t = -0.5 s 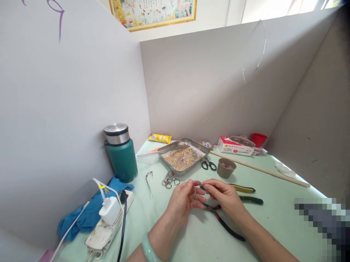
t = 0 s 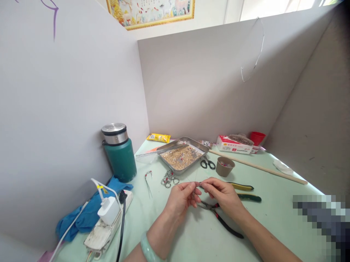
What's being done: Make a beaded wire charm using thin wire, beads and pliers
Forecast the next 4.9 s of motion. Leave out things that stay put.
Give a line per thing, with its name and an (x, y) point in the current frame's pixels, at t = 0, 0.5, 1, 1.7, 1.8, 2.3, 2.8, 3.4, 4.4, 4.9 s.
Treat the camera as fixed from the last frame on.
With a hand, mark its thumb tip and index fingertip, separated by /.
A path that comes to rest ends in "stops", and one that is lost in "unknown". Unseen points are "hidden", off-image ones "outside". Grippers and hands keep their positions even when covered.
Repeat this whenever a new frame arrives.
thin wire with beads: (197, 185) (199, 188) (196, 186) (198, 183) (197, 182) (200, 184) (202, 187) (197, 190) (208, 198) (206, 193)
left hand: (195, 182)/(201, 185) (201, 190)/(203, 203) (196, 190)/(200, 203) (196, 181)/(198, 185) (194, 179)/(196, 182) (198, 182)/(206, 188) (205, 187)/(206, 195) (197, 183)/(199, 189) (212, 200)/(213, 208) (208, 193)/(209, 200)
right hand: (205, 184)/(202, 187) (206, 184)/(206, 190) (201, 182)/(198, 180) (205, 179)/(206, 187) (205, 179)/(204, 188) (206, 179)/(200, 177) (204, 184)/(205, 193) (202, 189)/(201, 194) (205, 188)/(211, 198) (205, 180)/(206, 189)

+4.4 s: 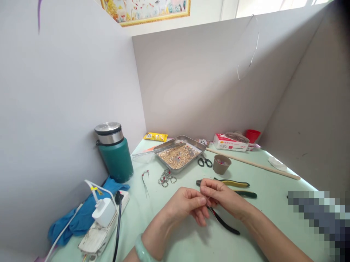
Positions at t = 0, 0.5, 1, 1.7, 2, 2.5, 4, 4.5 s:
thin wire with beads: (205, 196) (203, 191) (196, 186) (195, 187) (196, 189) (196, 187) (206, 199) (195, 186)
left hand: (208, 199)/(210, 207) (205, 192)/(206, 199) (191, 176)/(198, 187) (195, 183)/(199, 191) (196, 183)/(200, 191) (199, 186)/(198, 190) (207, 198)/(210, 206) (195, 183)/(195, 185)
right hand: (202, 186)/(208, 196) (202, 179)/(203, 188) (201, 182)/(202, 188) (198, 186)/(198, 187) (199, 186)/(199, 187) (199, 187)/(196, 184) (203, 188)/(206, 193) (199, 188)/(202, 196)

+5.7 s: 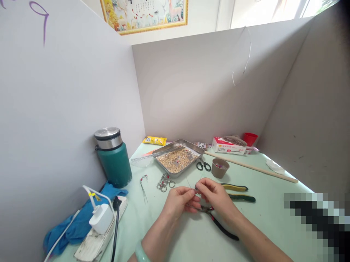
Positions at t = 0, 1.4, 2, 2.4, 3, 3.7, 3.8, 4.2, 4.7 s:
right hand: (198, 185)/(200, 192) (220, 167)/(218, 169) (220, 161)/(220, 163) (207, 168)/(203, 169) (207, 171)/(202, 173) (208, 171)/(204, 175) stops

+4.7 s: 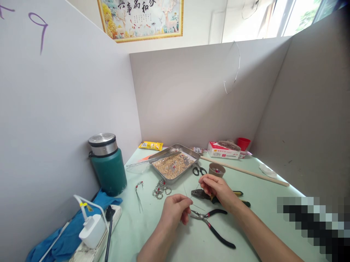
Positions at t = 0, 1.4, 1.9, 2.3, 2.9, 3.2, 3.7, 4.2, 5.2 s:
thin wire with beads: (192, 202) (192, 194) (190, 193) (190, 194) (190, 193) (189, 193) (188, 191) (190, 195) (185, 191)
left hand: (191, 201)/(192, 205) (192, 195)/(194, 196) (190, 193)/(194, 195) (190, 193)/(192, 196) (185, 190)/(190, 194) (183, 188)/(190, 193) (185, 191)/(188, 192) (189, 198)/(193, 209) (182, 190)/(184, 193)
right hand: (204, 178)/(201, 183) (220, 166)/(217, 163) (192, 187)/(194, 193) (193, 187)/(195, 195) (194, 195)/(195, 201) (195, 195)/(195, 200) (196, 191)/(197, 196) (194, 188)/(195, 194) (190, 187)/(191, 194)

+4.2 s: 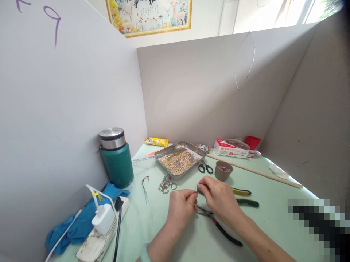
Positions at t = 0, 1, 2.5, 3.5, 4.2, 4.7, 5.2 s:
left hand: (196, 193)/(199, 205) (189, 185)/(190, 189) (191, 187)/(193, 194) (202, 197)/(203, 205) (190, 188)/(193, 193) (191, 186)/(194, 189) (194, 189)/(193, 192)
right hand: (201, 185)/(202, 190) (197, 183)/(198, 190) (195, 188)/(197, 195) (196, 191)/(197, 194) (198, 190)/(199, 197) (201, 189)/(202, 195) (199, 190)/(198, 195)

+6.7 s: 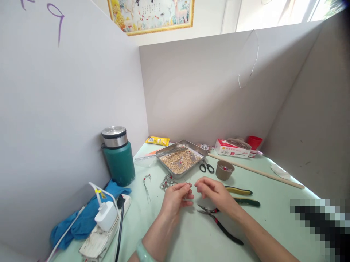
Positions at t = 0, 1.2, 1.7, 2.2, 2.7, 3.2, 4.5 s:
thin wire with beads: (191, 186) (196, 192) (200, 190) (200, 192) (201, 189) (197, 190) (198, 226)
left hand: (191, 184)/(192, 186) (193, 184)/(195, 184) (199, 193)/(199, 193) (199, 191)/(203, 196) (200, 193)/(203, 197) (203, 191)/(204, 197) (205, 231)/(199, 225)
right hand: (199, 183)/(197, 189) (200, 185)/(201, 190) (202, 185)/(206, 191) (201, 184)/(205, 191) (204, 182)/(208, 188) (198, 188)/(201, 194) (205, 237)/(197, 226)

